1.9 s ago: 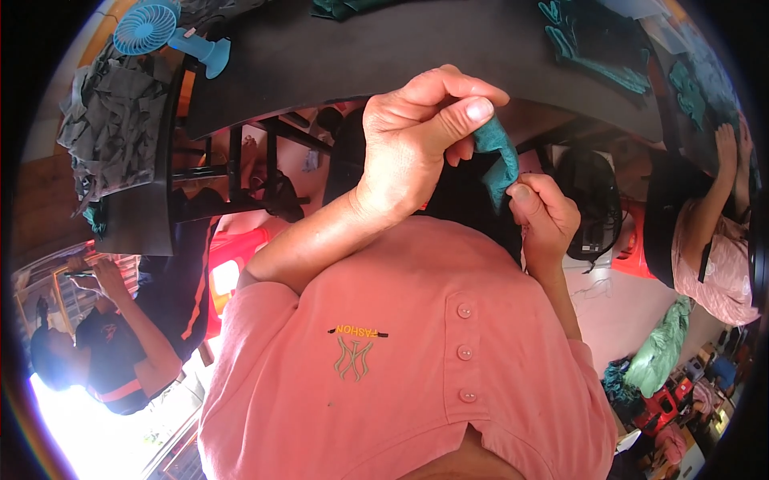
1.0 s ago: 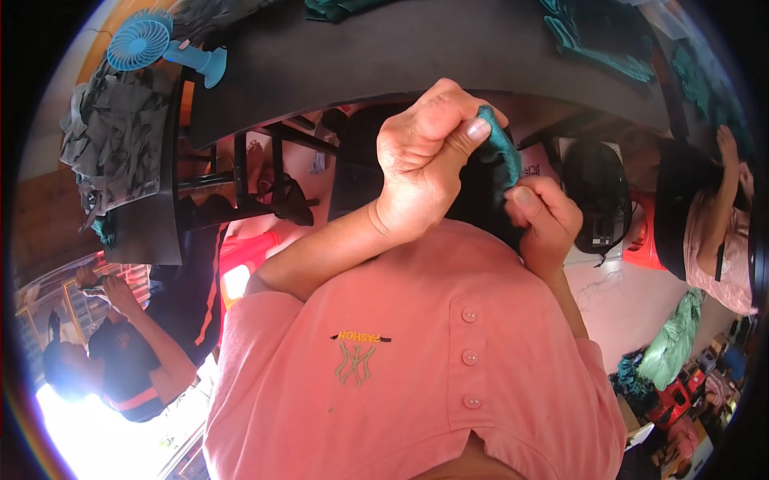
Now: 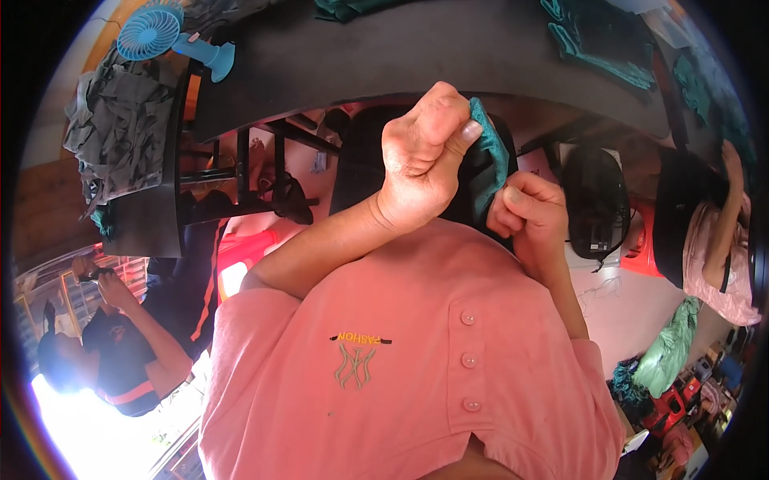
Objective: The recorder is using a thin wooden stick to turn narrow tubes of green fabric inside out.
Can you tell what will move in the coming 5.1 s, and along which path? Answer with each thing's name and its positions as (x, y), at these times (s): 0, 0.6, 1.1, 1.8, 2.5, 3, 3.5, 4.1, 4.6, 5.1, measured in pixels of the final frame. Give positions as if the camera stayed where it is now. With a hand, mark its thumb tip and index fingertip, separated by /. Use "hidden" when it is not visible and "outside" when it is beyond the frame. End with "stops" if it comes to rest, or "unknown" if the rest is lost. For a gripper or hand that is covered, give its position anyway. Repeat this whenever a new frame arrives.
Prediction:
thin wooden stick: (510, 169) (500, 161) (578, 50) (582, 78) (522, 45) (602, 71) (598, 69) (649, 106) (565, 17) (450, 85)
green fabric tube: (493, 154) (458, 105) (475, 120) (455, 148) (443, 129) (469, 124) (507, 135) (553, 125) (458, 47) (448, 40)
left hand: (472, 121)/(478, 127) (425, 69)/(440, 72) (459, 107)/(459, 99) (461, 122)/(460, 110) (453, 107)/(446, 94) (485, 93)/(469, 76) (508, 119)/(507, 96) (525, 173)/(524, 172) (412, 91)/(402, 82) (432, 120)/(441, 90)
right hand: (509, 190)/(504, 204) (521, 191)/(521, 198) (470, 124)/(488, 90) (478, 133)/(487, 88) (466, 112)/(472, 80) (519, 89)/(522, 66) (522, 99)/(527, 83) (610, 76)/(612, 73) (571, 49)/(572, 44) (497, 119)/(473, 89)

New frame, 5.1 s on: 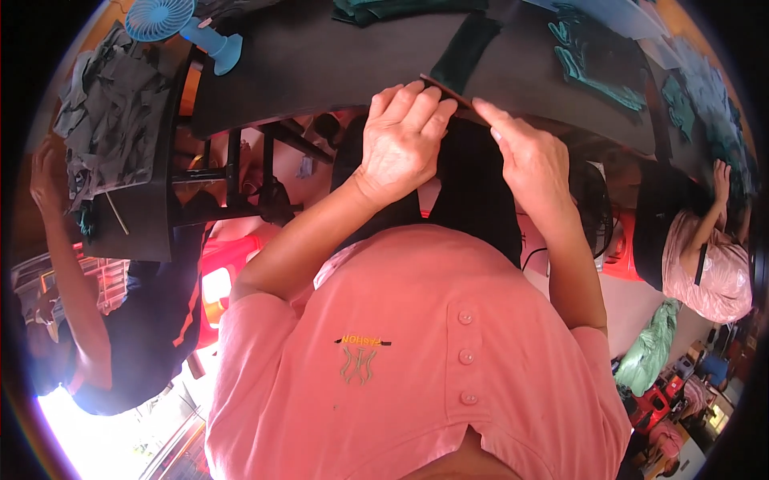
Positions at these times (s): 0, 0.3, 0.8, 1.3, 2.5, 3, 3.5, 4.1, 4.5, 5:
thin wooden stick: (460, 98) (463, 97) (535, 86) (568, 145) (602, 134) (626, 102) (648, 117) (623, 99) (636, 98) (617, 92)
green fabric tube: (464, 55) (465, 53) (462, 83) (512, 77) (521, 101) (565, 132) (574, 146) (570, 148) (564, 138) (563, 156)
left hand: (440, 132)/(454, 103) (425, 114)/(451, 91) (385, 115)/(404, 99) (497, 143)/(519, 94) (538, 102)/(554, 88) (574, 117)/(578, 93) (575, 119)/(579, 113) (566, 125)/(569, 111) (554, 426)/(586, 417) (537, 121)/(545, 115)
right hand: (502, 134)/(483, 104) (502, 140)/(478, 105) (553, 128)/(546, 95) (564, 171)/(558, 159) (578, 135)/(575, 126) (582, 124)/(591, 126) (592, 135)/(600, 129) (579, 127)/(584, 123) (588, 132)/(589, 119) (577, 130)/(574, 122)

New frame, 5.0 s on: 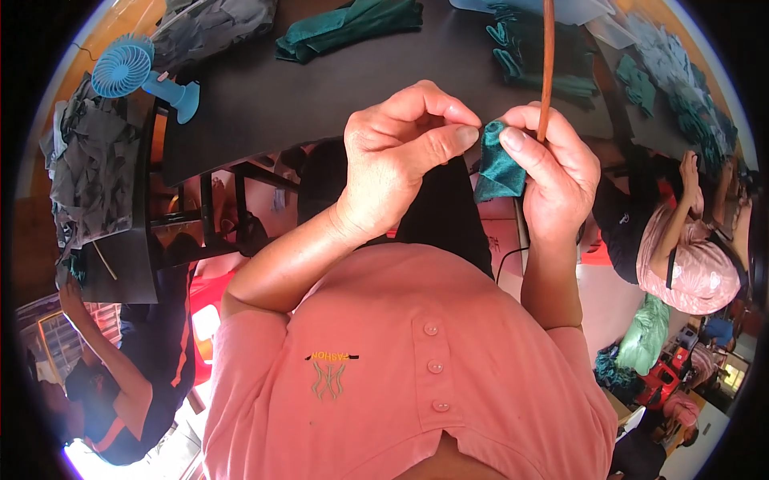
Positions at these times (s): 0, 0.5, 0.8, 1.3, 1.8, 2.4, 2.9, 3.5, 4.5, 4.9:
thin wooden stick: (547, 84) (538, 86) (541, 91) (537, 97) (568, 93) (560, 91) (554, 93) (561, 95) (569, 125) (566, 111)
green fabric tube: (499, 162) (492, 175) (497, 178) (495, 187) (509, 182) (496, 185) (494, 190) (504, 200) (513, 214) (513, 205)
left hand: (465, 133)/(472, 125) (471, 144)/(473, 135) (476, 147)/(480, 141) (475, 145)/(484, 130) (467, 141)/(476, 132) (480, 150)/(485, 144) (479, 149)/(485, 140) (474, 141)/(488, 142) (460, 149)/(460, 150) (485, 167)/(494, 162)
right hand: (509, 132)/(506, 125) (502, 139)/(500, 135) (504, 142)/(504, 139) (500, 145)/(503, 146) (519, 147)/(515, 137) (509, 147)/(506, 140) (506, 148)/(504, 142) (514, 152)/(509, 145) (520, 179)/(514, 167) (514, 171)/(515, 160)

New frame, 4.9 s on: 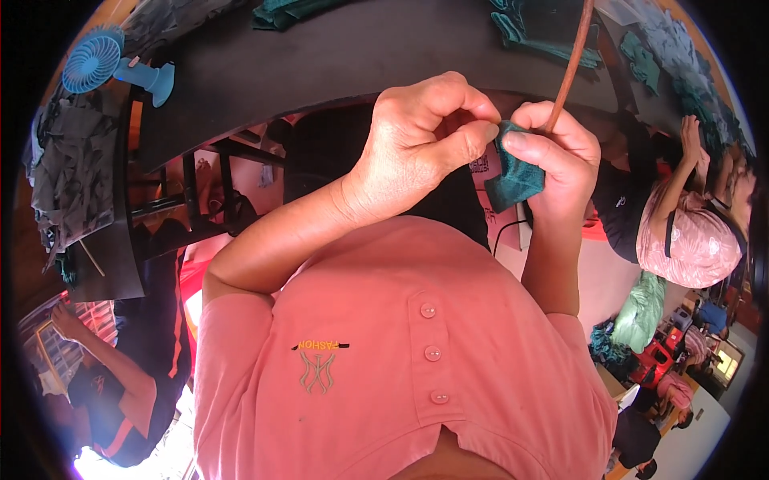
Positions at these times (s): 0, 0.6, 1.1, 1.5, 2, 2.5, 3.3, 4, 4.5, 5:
thin wooden stick: (571, 74) (555, 81) (578, 112) (568, 107) (588, 147) (602, 20) outside (489, 151) (471, 149) (464, 158)
green fabric tube: (514, 172) (511, 186) (525, 183) (517, 180) (531, 155) (557, 19) stops
green fabric tube: hidden hidden hidden hidden hidden hidden outside (272, 42) (269, 52) (300, 24)
left hand: (482, 131)/(491, 125) (479, 134)/(477, 123) (516, 137)/(519, 135) (495, 133)/(501, 129) (477, 115)/(477, 127) outside outside (262, 60)/(264, 53) (249, 74)/(239, 68) (292, 13)/(289, 11)
right hand: (513, 137)/(515, 124) (507, 147)/(509, 139) (519, 150)/(528, 140) (511, 150)/(518, 141) (556, 174)/(558, 168) (588, 35)/(591, 35) (605, 16)/(593, 19) (494, 159)/(480, 172) (473, 170)/(464, 182) (468, 170)/(455, 185)

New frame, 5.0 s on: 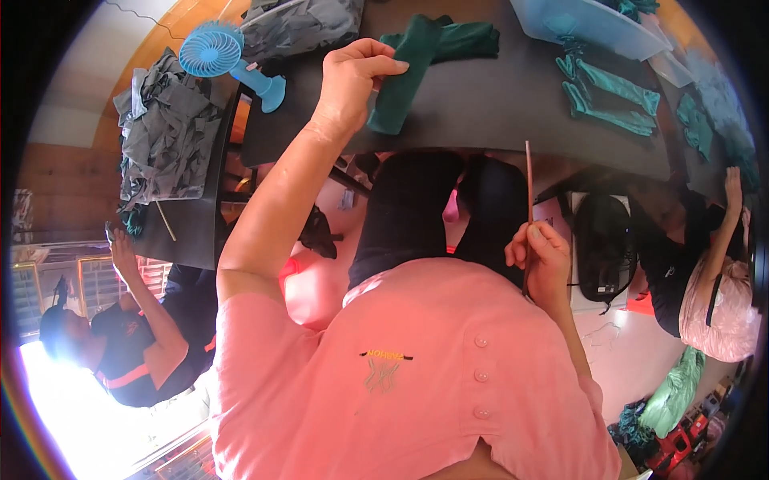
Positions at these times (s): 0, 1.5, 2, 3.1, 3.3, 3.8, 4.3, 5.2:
thin wooden stick: (530, 216) (507, 195) (481, 187) (518, 191) (529, 179) (536, 176) (546, 177) (542, 190)
green fabric tube: (405, 74) (451, 74) (443, 99) (488, 121) (512, 116) (513, 127) (526, 126) (532, 144)
left hand: (399, 62)/(396, 60) (437, 95)/(428, 89) (429, 106)/(427, 104) (486, 123)/(494, 99) (501, 125)/(511, 110) (508, 136)/(527, 112) (517, 116)/(526, 91) (555, 137)/(548, 129)
right hand: (532, 227)/(518, 239) (511, 213)/(509, 217) (486, 194)/(481, 182) (515, 193)/(515, 165) (525, 189)/(528, 165) (537, 194)/(539, 175) (543, 192)/(546, 172) (540, 206)/(543, 186)

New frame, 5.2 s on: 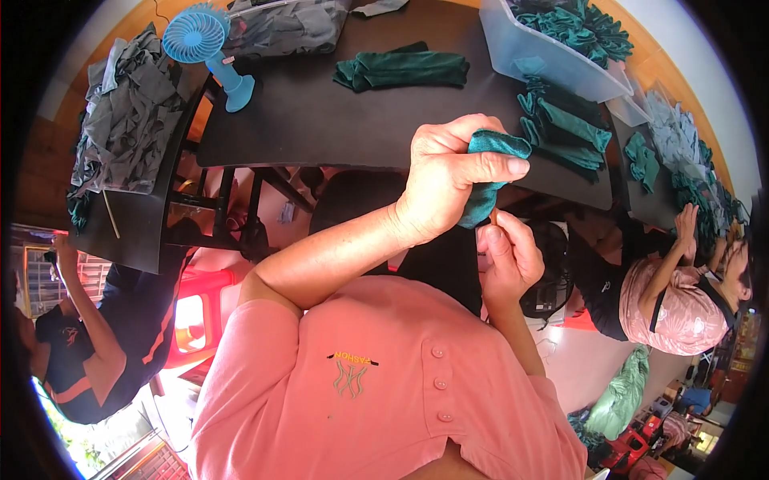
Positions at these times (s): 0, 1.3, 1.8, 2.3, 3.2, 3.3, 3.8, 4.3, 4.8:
thin wooden stick: (494, 216) (495, 227) (500, 227) (508, 229) (503, 235) (499, 235) (497, 230) (493, 235) (490, 240)
green fabric tube: (491, 174) (499, 186) (491, 180) (492, 186) (490, 199) (488, 200) (484, 193) (479, 198) (480, 207)
left hand: (518, 171)/(512, 163) (516, 174)/(507, 169) (498, 153)/(504, 154) (477, 165)/(480, 135) (482, 169)/(488, 160) (483, 171)/(487, 160) (478, 160)/(485, 144) (465, 159)/(472, 147) (474, 176)/(475, 162)
right hand: (491, 231)/(495, 213) (493, 242)/(495, 228) (494, 241)/(496, 227) (506, 241)/(511, 227) (498, 244)/(505, 230) (496, 246)/(502, 232) (494, 244)/(499, 228) (491, 249)/(495, 236) (488, 253)/(490, 241)

